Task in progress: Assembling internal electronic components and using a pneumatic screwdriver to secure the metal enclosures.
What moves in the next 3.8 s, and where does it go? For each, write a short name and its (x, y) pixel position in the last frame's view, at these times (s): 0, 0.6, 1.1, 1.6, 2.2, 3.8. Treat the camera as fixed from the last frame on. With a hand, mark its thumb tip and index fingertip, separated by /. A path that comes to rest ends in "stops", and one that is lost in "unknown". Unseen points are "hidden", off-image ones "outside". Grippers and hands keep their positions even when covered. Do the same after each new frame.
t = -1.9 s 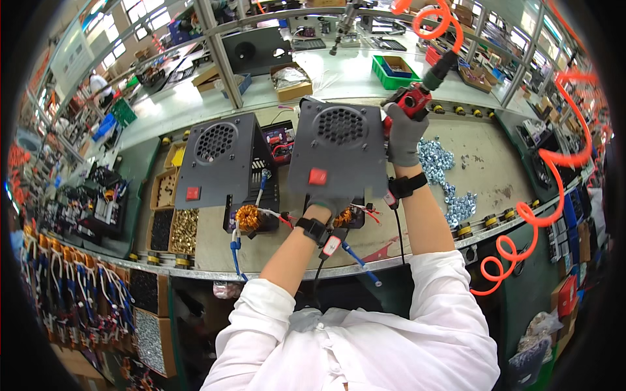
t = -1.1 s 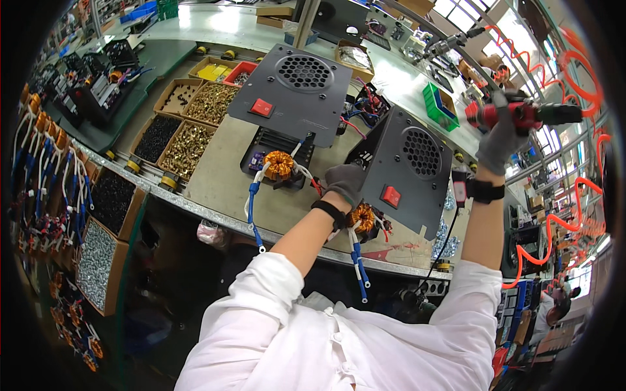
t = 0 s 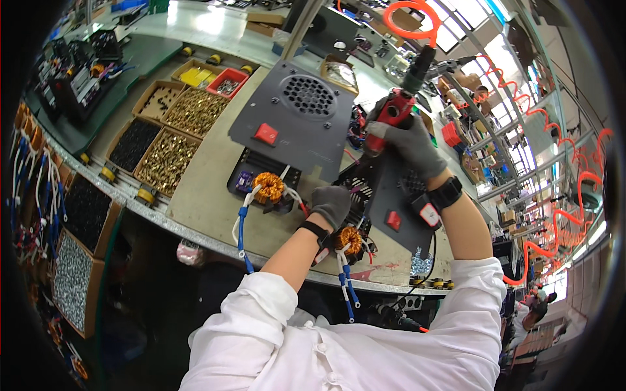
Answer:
black metal enclosure with fan grille and red switch: (291, 127) (291, 127) (291, 127) (291, 127) (291, 127) (321, 142)
red pneumatic wrench: (393, 112) (379, 118) (371, 110) (399, 127) (420, 138) (406, 104)
copper toroid coil with blue and white leads: (268, 187) (268, 187) (268, 187) (268, 187) (268, 187) (299, 207)
left hand: (343, 197)/(338, 199) (350, 185)/(337, 170) (375, 147)/(362, 123) (352, 195)/(348, 181) (364, 208)/(362, 205) (310, 192)/(304, 187)
right hand: (372, 127)/(374, 111) (367, 133)/(367, 107) (399, 110)/(384, 94) (382, 144)/(375, 122) (404, 147)/(404, 133) (380, 103)/(388, 100)

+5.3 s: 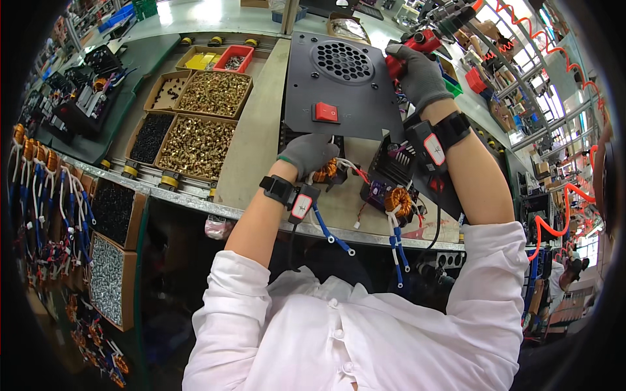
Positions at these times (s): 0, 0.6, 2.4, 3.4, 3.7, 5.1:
black metal enclosure with fan grille and red switch: (337, 100) (334, 97) (329, 121) (368, 121) (368, 121) (363, 142)
red pneumatic wrench: (416, 47) (418, 43) (430, 21) (301, 16) (314, 21) (439, 13)
copper toroid coil with blue and white leads: (324, 168) (319, 162) (315, 179) (343, 179) (343, 179) hidden
left hand: (334, 150)/(328, 146) (318, 125)/(315, 114) (312, 129)/(312, 116) (318, 131)/(313, 132) (318, 134)/(317, 134) (325, 148)/(320, 143)
right hand: (391, 51)/(395, 49) (387, 43)/(392, 44) (404, 35)/(405, 25) (271, 29)/(279, 18) (284, 36)/(292, 23) outside

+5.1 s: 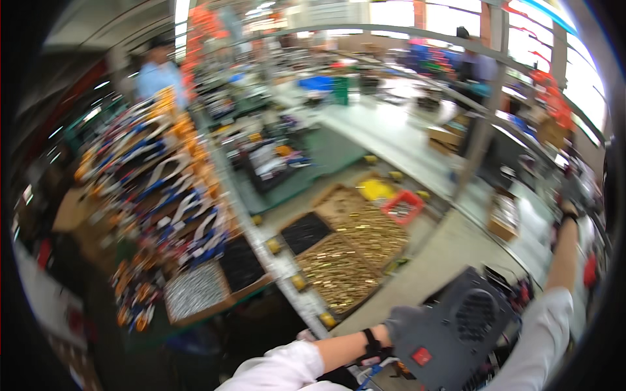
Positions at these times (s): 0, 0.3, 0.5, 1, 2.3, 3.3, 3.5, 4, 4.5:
black metal enclosure with fan grille and red switch: (477, 370) (477, 370) (477, 370) (477, 370) (489, 378) (492, 388) stops
black metal enclosure with fan grille and red switch: (455, 332) (456, 315) (458, 318) (460, 308) (436, 310) (441, 302) (422, 336) (408, 325) (408, 325)
red pneumatic wrench: (572, 191) (545, 176) (553, 181) (555, 176) stops
copper toroid coil with blue and white leads: hidden (411, 356) (413, 356) (416, 349) (409, 358) (399, 363) (386, 373) (418, 356) (406, 344)
copper toroid coil with blue and white leads: outside outside outside outside outside (490, 383) stops
left hand: (425, 323)/(425, 316) (428, 314)/(420, 310) (430, 316)/(423, 310) (430, 312)/(426, 308) (376, 352)/(405, 334) (379, 368)/(418, 345) (355, 386)/(403, 357) (383, 282)/(388, 285) (334, 314)/(352, 315)
right hand: (565, 162)/(571, 159) (551, 157)/(555, 159) (556, 163)/(558, 162) (534, 350)/(556, 301) (550, 346)/(550, 336) outside/(430, 388) outside/(412, 376) (419, 381)/(419, 369) (396, 353)/(416, 330)

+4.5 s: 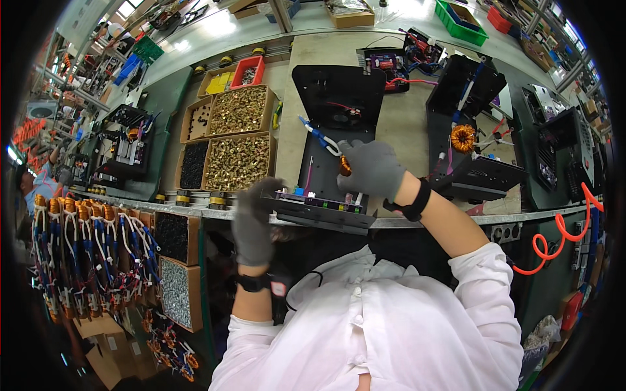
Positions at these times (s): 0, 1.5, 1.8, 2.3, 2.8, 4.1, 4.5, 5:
black metal enclosure with fan grille and red switch: (468, 135) (468, 135) (468, 135) (481, 138) (452, 144) (452, 144) (463, 160) (467, 161)
black metal enclosure with fan grille and red switch: (331, 147) (314, 133) (304, 125) stops
copper toroid coil with blue and white leads: (345, 165) (302, 166) (296, 138) (285, 142) stops
copper toroid coil with blue and white leads: (464, 138) (464, 138) (464, 138) (481, 142) (465, 156) (441, 158) (449, 169) (452, 178)
left hand: (242, 190)/(265, 178) (219, 164)/(230, 154) (266, 204)/(278, 200) (465, 185)/(466, 159) (433, 126)/(428, 127) (408, 128)/(412, 128) (409, 126)/(412, 120) (414, 102)/(418, 116)
right hand: (347, 180)/(346, 147) (347, 188)/(327, 167) (314, 142)/(300, 121) (532, 201)/(535, 186) (472, 177)/(465, 167) (433, 175)/(439, 146) (436, 183)/(449, 151) (448, 211)/(459, 178)

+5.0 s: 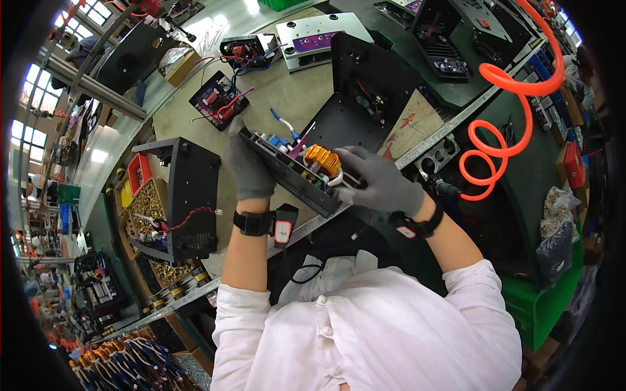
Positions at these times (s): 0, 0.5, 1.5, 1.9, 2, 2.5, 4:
black metal enclosure with fan grille and red switch: (337, 127) (337, 126) (318, 104) stops
silver pneumatic screwdriver: (435, 185) (446, 176) (457, 167) (425, 206) (400, 211) (320, 235) (271, 247)
copper toroid coil with blue and white leads: (322, 161) (322, 152) (312, 130) (307, 122) stops
left hand: (237, 123)/(253, 129) (257, 209)/(248, 190) (202, 374)/(199, 371) (195, 381)/(191, 380) (184, 374)/(180, 372) (252, 220)/(246, 212) (158, 224)/(151, 213)
right hand: (344, 191)/(338, 150) (369, 154)/(353, 140) (448, 159)/(447, 148) (474, 219)/(439, 188) (436, 229)/(399, 187) (340, 239)/(326, 219) (297, 256)/(278, 231)

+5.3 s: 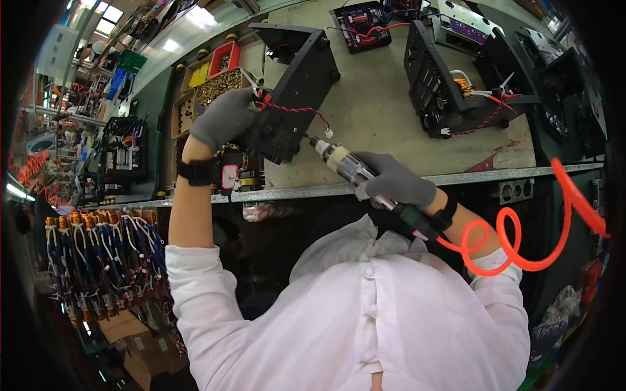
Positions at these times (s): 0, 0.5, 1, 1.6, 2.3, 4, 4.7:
silver pneumatic screwdriver: (360, 175) (380, 192) (386, 200) (366, 174) (357, 166) (452, 226) (479, 204)
left hand: (252, 115)/(249, 114) (291, 147)/(315, 159) (304, 136)/(318, 141) (270, 138)/(274, 133) (255, 100)/(252, 99) (405, 136)/(416, 141) (492, 93)/(464, 79)
right hand: (363, 195)/(348, 174) (381, 207)/(368, 188) (400, 227)/(374, 192) (372, 201)/(357, 170) (367, 191)/(349, 162) (452, 258)/(444, 205) (480, 224)/(472, 190)

